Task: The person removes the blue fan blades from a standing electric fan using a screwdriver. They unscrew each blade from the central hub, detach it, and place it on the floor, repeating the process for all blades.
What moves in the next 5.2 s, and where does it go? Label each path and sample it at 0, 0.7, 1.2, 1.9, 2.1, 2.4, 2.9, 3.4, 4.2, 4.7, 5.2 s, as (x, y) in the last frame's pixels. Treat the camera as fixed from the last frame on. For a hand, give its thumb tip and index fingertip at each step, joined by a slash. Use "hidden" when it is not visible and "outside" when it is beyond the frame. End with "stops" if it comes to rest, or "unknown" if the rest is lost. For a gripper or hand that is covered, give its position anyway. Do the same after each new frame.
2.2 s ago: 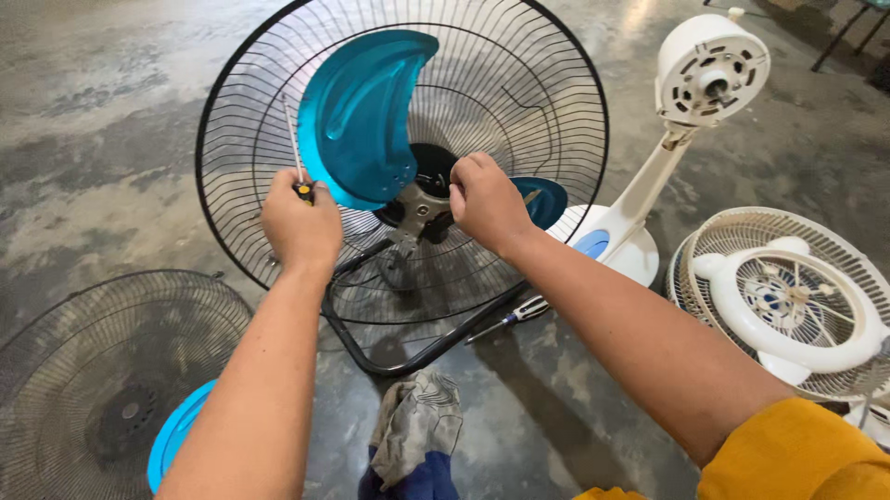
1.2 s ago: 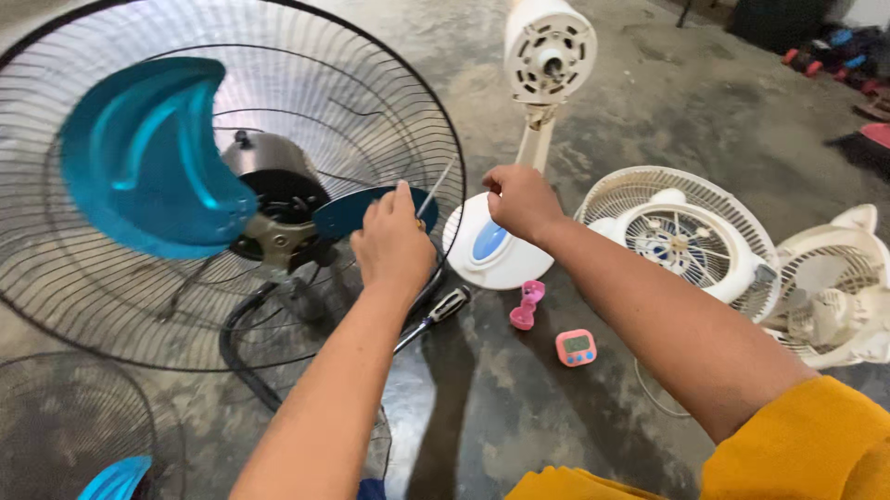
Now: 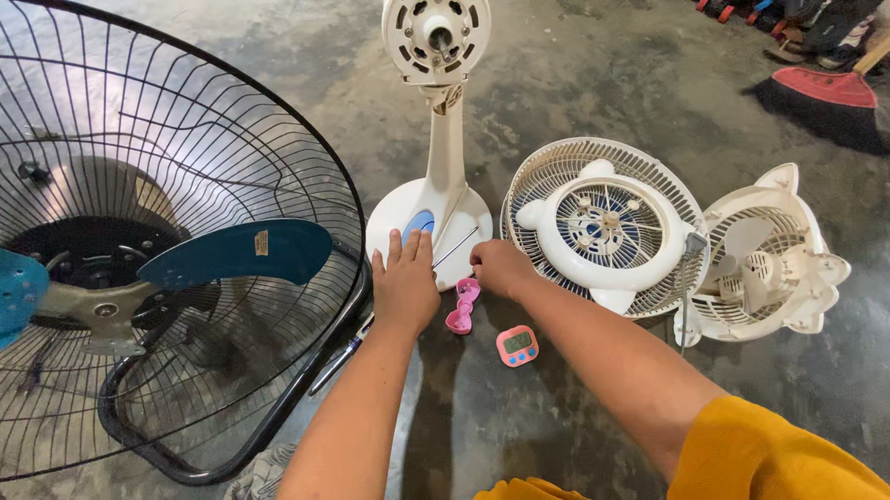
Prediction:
black and yellow screwdriver: hidden hidden hidden (80, 349) (40, 384) (4, 404) (1, 402) outside outside (9, 374) (12, 377)
blue fan blade with sticker: (243, 253) (243, 253) (243, 253) (243, 253) (243, 253) (243, 253) (263, 286) (262, 296) (256, 301) stops
left hand: (429, 273)/(423, 232) (421, 276)/(417, 233) (344, 268)/(334, 216) (90, 367)/(50, 342) (59, 375)/(16, 372) (16, 419)/(39, 396) (8, 431)/(4, 400) outside outside (20, 391)/(29, 376) (49, 388)/(46, 393)
right hand: (475, 270)/(475, 265) (478, 253)/(479, 235) (433, 216)/(451, 154) (181, 306)/(128, 252) (113, 336)/(72, 295) (97, 333)/(69, 282) (164, 291)/(159, 297) (156, 295)/(157, 301) (159, 296)/(153, 301) stops

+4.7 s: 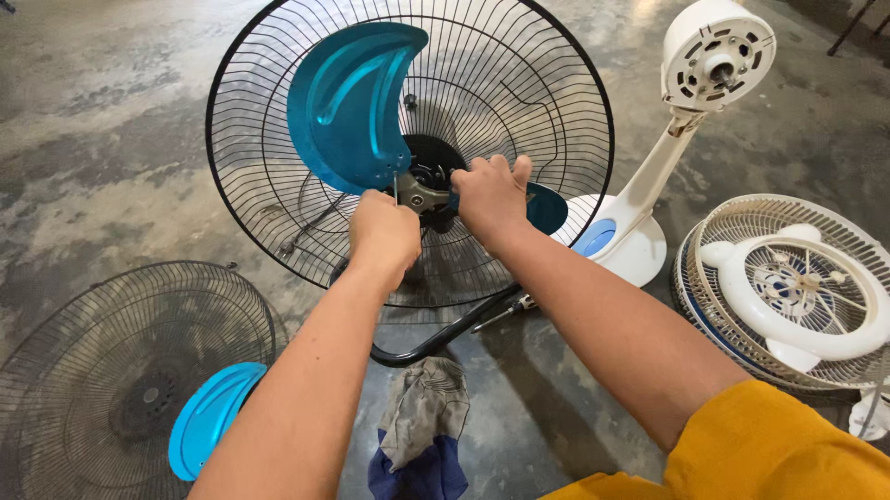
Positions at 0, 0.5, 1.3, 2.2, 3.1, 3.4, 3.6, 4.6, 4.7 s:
black and yellow screwdriver: (396, 200) (395, 203) (399, 210) (400, 207) (403, 219) (414, 225) (418, 223) (424, 200) (427, 202)
blue fan blade: (350, 107) (350, 107) (350, 107) (350, 107) (350, 107) (350, 107) (350, 107) (370, 248) (372, 250)
blue fan blade with sticker: (541, 208) (539, 211) (539, 209) (542, 203) (517, 149) stops
left hand: (400, 211)/(400, 206) (408, 217)/(403, 220) (414, 203)/(412, 211) (415, 205)/(413, 213) (404, 190)/(410, 195) (414, 197)/(409, 198) (416, 191)/(403, 194) (367, 219)/(351, 192) (367, 220)/(356, 197)
right hand: (467, 189)/(458, 193) (469, 192)/(458, 194) (472, 194)/(458, 196) (470, 191)/(460, 191) (425, 186)/(432, 194) (416, 194)/(418, 218) (415, 201)/(421, 220) (428, 209)/(431, 213) (429, 208)/(433, 203)

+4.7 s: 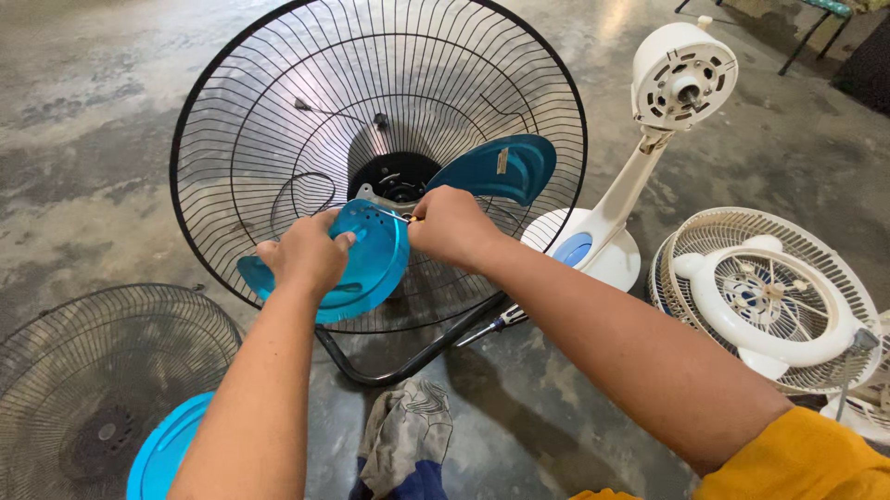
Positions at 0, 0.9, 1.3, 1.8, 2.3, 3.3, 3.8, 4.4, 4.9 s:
black and yellow screwdriver: (409, 219) (408, 221) (383, 211) (406, 218) (394, 217) (407, 238) (411, 235) (379, 212) (401, 256)
right hand: (411, 226)/(415, 221) (412, 231)/(430, 235) (403, 238)/(407, 232) (407, 228)/(398, 219) (398, 226)/(400, 233) (389, 225)/(389, 241) (397, 226)/(396, 230) (395, 259)/(397, 254) (381, 242)/(373, 234)

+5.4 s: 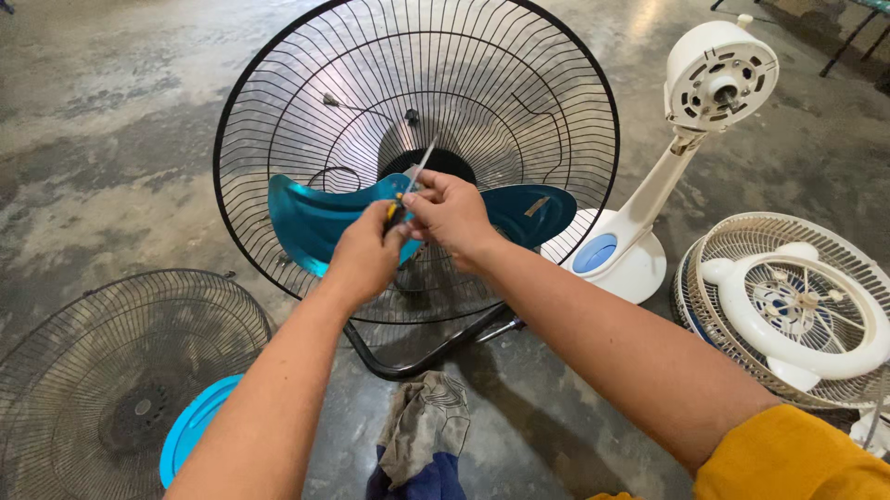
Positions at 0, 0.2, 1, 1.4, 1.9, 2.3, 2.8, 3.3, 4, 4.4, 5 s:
black and yellow screwdriver: (399, 203) (353, 205) (371, 216) (368, 216) (373, 209) (378, 207) (372, 215) (371, 211) (374, 213) (370, 215) (375, 209)
blue fan blade with sticker: (528, 212) (528, 212) (549, 220) (549, 221) (548, 220) (546, 223) stops
left hand: (407, 225)/(400, 205) (363, 217)/(344, 200) (369, 226)/(359, 216) (365, 225)/(355, 220) (366, 232)/(362, 227) (380, 234)/(375, 230) (371, 229)/(355, 209) (365, 216)/(354, 223) (371, 218)/(358, 223) (366, 230)/(345, 211) (377, 215)/(355, 219)
right hand: (407, 197)/(409, 172) (451, 201)/(453, 172) (467, 195)/(469, 194) (473, 193)/(468, 195) (479, 196)/(470, 196) (473, 194)/(465, 196) (469, 200)/(459, 201) (470, 200)/(460, 200) stops

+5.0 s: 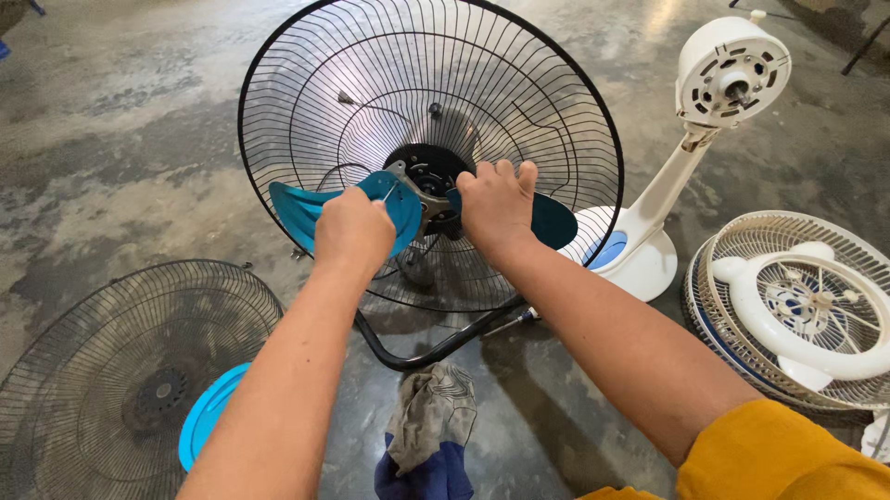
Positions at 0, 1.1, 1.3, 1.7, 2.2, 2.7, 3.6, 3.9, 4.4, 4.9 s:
left hand: (384, 208)/(362, 211) (376, 218)/(361, 213) (378, 213)/(365, 214) (378, 220)/(362, 209) (395, 216)/(364, 207) (370, 225)/(363, 213) (382, 207)/(369, 213) (391, 223)/(357, 207) (380, 227)/(376, 225) (378, 227)/(369, 215)

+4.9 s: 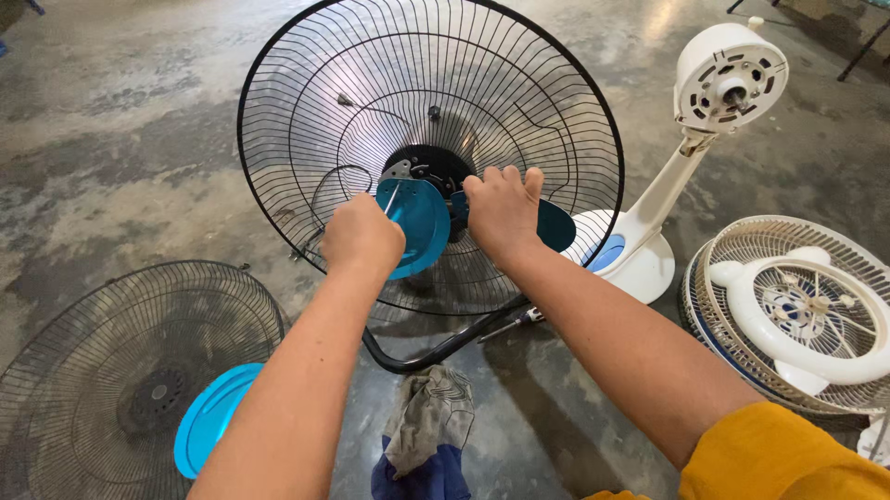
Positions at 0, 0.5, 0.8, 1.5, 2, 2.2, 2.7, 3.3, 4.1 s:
black and yellow screwdriver: (385, 210) (394, 209) (398, 216) (371, 209) (376, 199) (376, 200) (377, 199) (372, 201) (324, 218)
blue fan blade: (416, 236) (416, 236) (419, 243) (406, 249) (407, 251) (408, 252) (410, 254) (409, 254) (362, 265)
blue fan blade with sticker: (549, 225) (549, 214) (530, 212) stops
left hand: (380, 229)/(371, 218) (393, 212)/(371, 209) (407, 223)/(384, 218) (392, 217)/(376, 220) (396, 205)/(394, 210) (396, 205)/(393, 210) (397, 206)/(394, 211) (393, 204)/(388, 209) (344, 220)/(324, 234)
right hand: (481, 197)/(476, 205) (462, 204)/(478, 192) (444, 203)/(446, 192) (426, 190)/(427, 193) (413, 190)/(423, 189) (413, 191)/(419, 186) (414, 190)/(422, 189) (413, 189)/(419, 183) (397, 197)/(392, 194)

